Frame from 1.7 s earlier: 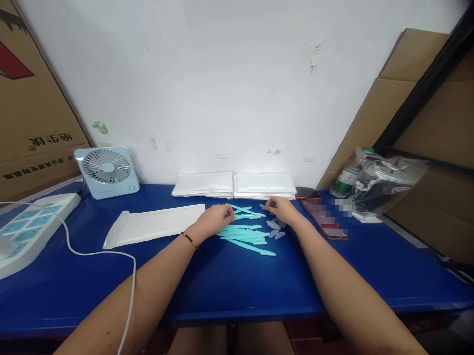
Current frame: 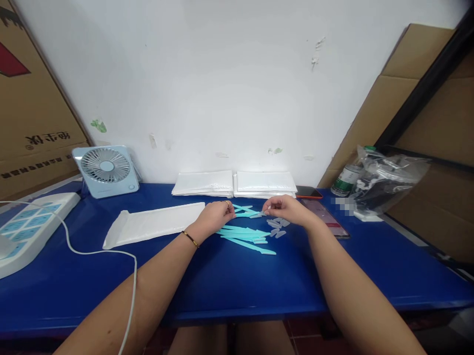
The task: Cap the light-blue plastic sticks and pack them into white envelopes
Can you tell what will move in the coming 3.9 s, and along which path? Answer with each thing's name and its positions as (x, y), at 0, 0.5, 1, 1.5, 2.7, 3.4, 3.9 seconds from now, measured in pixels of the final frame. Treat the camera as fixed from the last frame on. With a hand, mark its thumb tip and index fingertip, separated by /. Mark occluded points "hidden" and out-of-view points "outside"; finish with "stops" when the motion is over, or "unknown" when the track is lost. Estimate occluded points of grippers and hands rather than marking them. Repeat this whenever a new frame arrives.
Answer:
right hand: (265, 213)/(263, 213) (265, 212)/(263, 212) (264, 211)/(261, 211) (269, 215)/(267, 215) (262, 223)/(263, 221) (273, 218)/(273, 217) (268, 214)/(264, 211)

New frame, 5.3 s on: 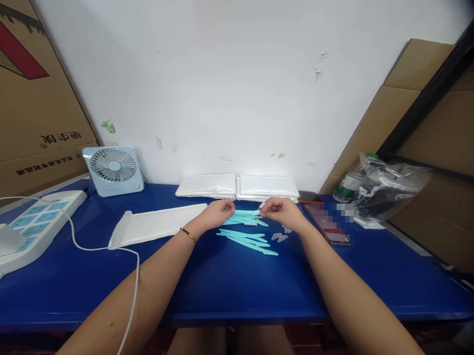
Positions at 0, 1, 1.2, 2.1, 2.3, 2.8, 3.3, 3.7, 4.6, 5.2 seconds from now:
clear plastic cap: hidden hidden hidden (275, 209) (269, 206) (263, 204) hidden hidden hidden hidden
left hand: (234, 211)/(234, 213) (241, 225)/(238, 227) (242, 225)/(239, 227) (243, 224)/(239, 226) (241, 216)/(236, 217) (239, 215)/(236, 216) (240, 219)/(239, 216) (243, 231)/(239, 231) (240, 215)/(238, 215) (244, 233)/(241, 235)
right hand: (261, 215)/(263, 212) (265, 232)/(264, 225) (263, 230)/(263, 224) (270, 219)/(272, 216) (271, 204)/(272, 202) (269, 207)/(269, 204) (279, 212)/(276, 209) (276, 214)/(275, 211) (261, 216)/(259, 211) (282, 228)/(281, 227)

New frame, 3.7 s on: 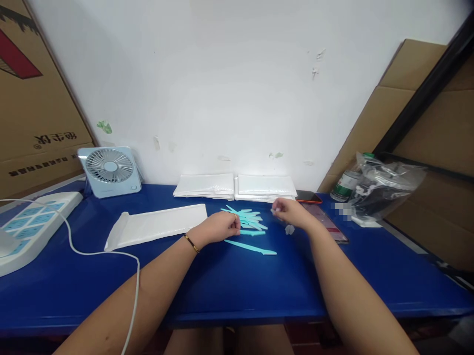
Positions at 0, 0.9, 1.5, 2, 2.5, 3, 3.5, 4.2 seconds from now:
bunch of light-blue plastic sticks: (249, 222) (249, 222) (249, 222) (249, 222) (249, 222) (246, 229) (246, 236) (246, 236)
clear plastic cap: hidden hidden hidden hidden hidden (281, 207) (266, 216) (261, 220)
left hand: (241, 232)/(237, 232) (238, 216)/(237, 216) (242, 234)/(239, 236) (240, 225)/(237, 227) (241, 229)/(238, 228) (250, 258)/(254, 235) (239, 225)/(238, 221) (236, 221)/(234, 223)
right hand: (274, 215)/(273, 211) (259, 216)/(257, 212) (280, 228)/(279, 227) (267, 227)/(266, 226) (300, 232)/(299, 231) (277, 212)/(279, 212) (266, 218)/(266, 217) (261, 221)/(259, 221)

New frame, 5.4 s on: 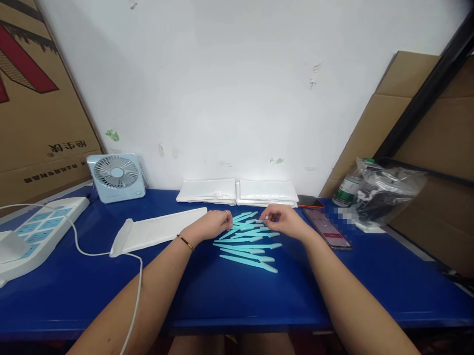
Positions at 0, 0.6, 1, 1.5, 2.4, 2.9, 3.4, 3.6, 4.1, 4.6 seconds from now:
bunch of light-blue plastic sticks: (247, 242) (247, 242) (248, 241) (255, 242) (251, 245) (251, 258) (254, 259) (251, 259) (251, 242) (255, 239)
left hand: (232, 223)/(231, 228) (234, 220)/(233, 225) (245, 238)/(240, 214) (251, 253)/(250, 227) (250, 259)/(242, 236) (243, 270)/(242, 256) (246, 256)/(253, 241) (248, 256)/(265, 234) (248, 233)/(227, 207) (278, 234)/(269, 250)
right hand: (264, 222)/(261, 221) (261, 221)/(259, 224) (257, 230)/(253, 217) (265, 254)/(255, 225) (257, 256)/(255, 225) (257, 270)/(251, 253) (261, 267)/(259, 254) (258, 268)/(259, 259) (265, 261)/(261, 256) (236, 259)/(232, 242)

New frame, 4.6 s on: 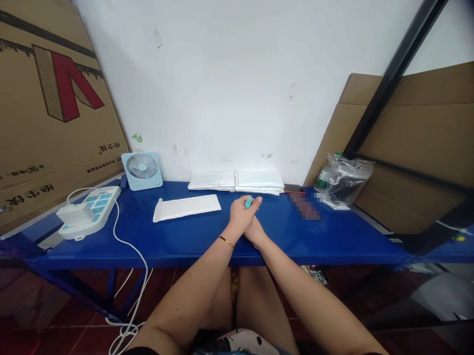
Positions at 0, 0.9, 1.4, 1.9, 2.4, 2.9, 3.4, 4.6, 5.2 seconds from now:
white padded envelope: (187, 207) (187, 207) (187, 207) (186, 207) (236, 236) (231, 227) (230, 224) (226, 223) (226, 223)
bunch of light-blue plastic sticks: (247, 206) (241, 215) (245, 215) (267, 205) (275, 211) (269, 213) (271, 220) (257, 217) (259, 225)
left hand: (261, 198)/(256, 210) (237, 189)/(237, 206) (250, 195)/(250, 212) (209, 210)/(216, 198) (214, 235)/(219, 244) (240, 242)/(242, 208) (235, 233)/(242, 207) (246, 236)/(247, 205) (234, 235)/(229, 209)
right hand: (235, 220)/(232, 211) (243, 230)/(242, 205) (244, 228)/(246, 230) (265, 217)/(271, 221) (280, 217)/(283, 219) (281, 215)/(279, 213) (285, 217)/(282, 215) (260, 226)/(248, 210) (274, 203)/(261, 201)

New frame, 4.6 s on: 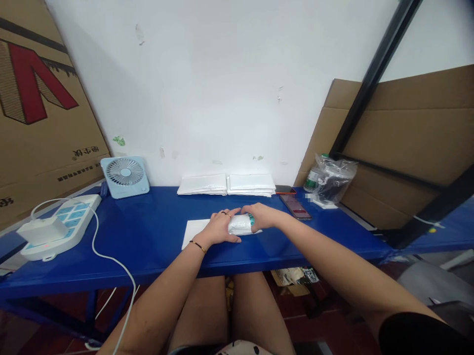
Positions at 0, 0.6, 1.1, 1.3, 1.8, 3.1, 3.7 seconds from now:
white padded envelope: (220, 231) (220, 231) (216, 230) (215, 231) (214, 230) (232, 227) (232, 223)
left hand: (241, 243)/(241, 210) (228, 242)/(222, 215) (230, 242)/(223, 216) (229, 241)/(223, 215) (230, 241)/(223, 215) (224, 254)/(223, 254) (225, 238)/(224, 233)
right hand: (255, 232)/(242, 215) (267, 206)/(255, 205) (258, 203)/(249, 201) (256, 204)/(247, 202) (253, 210)/(248, 205) (247, 255)/(246, 256) (247, 237)/(248, 240)

